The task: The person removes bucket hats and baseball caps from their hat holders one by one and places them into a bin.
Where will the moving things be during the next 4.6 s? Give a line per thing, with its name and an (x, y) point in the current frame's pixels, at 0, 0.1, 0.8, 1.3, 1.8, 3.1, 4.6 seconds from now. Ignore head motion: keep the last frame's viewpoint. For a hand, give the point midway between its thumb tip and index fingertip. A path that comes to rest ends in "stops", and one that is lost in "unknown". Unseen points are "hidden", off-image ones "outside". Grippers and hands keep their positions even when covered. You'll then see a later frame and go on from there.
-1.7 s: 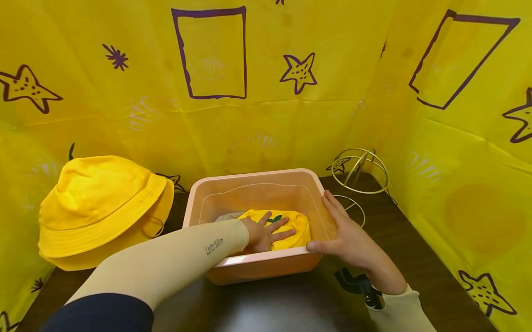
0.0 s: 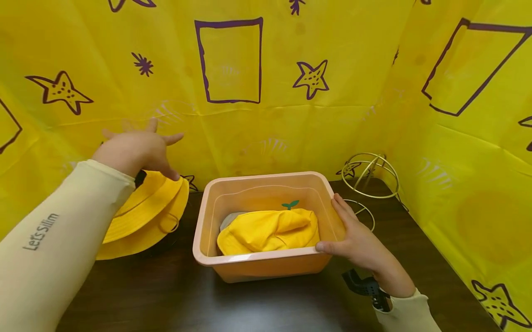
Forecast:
yellow bucket hat with a stem: (143, 203) (143, 203) (143, 203) (119, 202) (117, 199) hidden (243, 123)
left hand: (177, 156) (157, 159) (122, 161) (115, 172) (104, 169) unknown

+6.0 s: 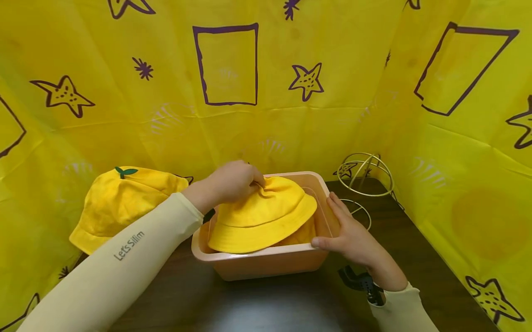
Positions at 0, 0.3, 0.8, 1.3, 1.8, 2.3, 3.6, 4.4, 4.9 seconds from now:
yellow bucket hat with a stem: hidden (267, 221) (274, 220) (284, 223) (287, 227) (291, 224) (292, 222) (267, 222) (267, 222)

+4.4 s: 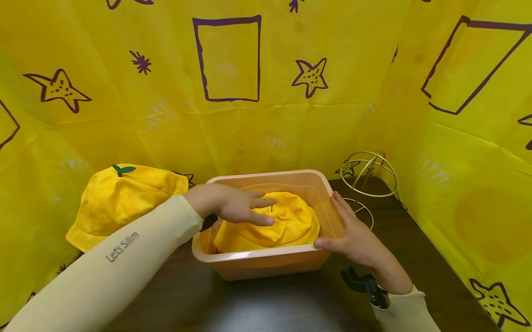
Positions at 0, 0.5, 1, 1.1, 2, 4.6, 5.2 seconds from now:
yellow bucket hat with a green sprout: (123, 199) (123, 199) (123, 199) (123, 199) (133, 211) hidden (199, 122)
left hand: (273, 214) (214, 178) (133, 182) (131, 188) (129, 183) unknown

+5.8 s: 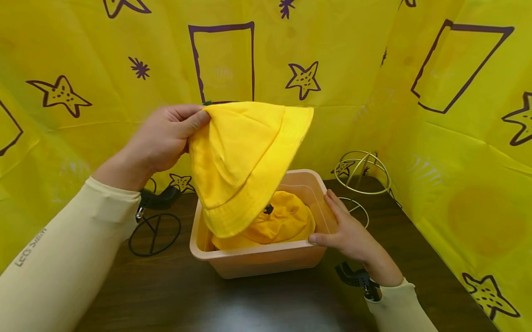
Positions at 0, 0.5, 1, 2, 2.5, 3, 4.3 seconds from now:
yellow bucket hat with a green sprout: (244, 162) (257, 199) (259, 196) (281, 215) (286, 216) stops
left hand: (212, 116) (244, 155) (252, 157) (285, 228) (288, 229) stops

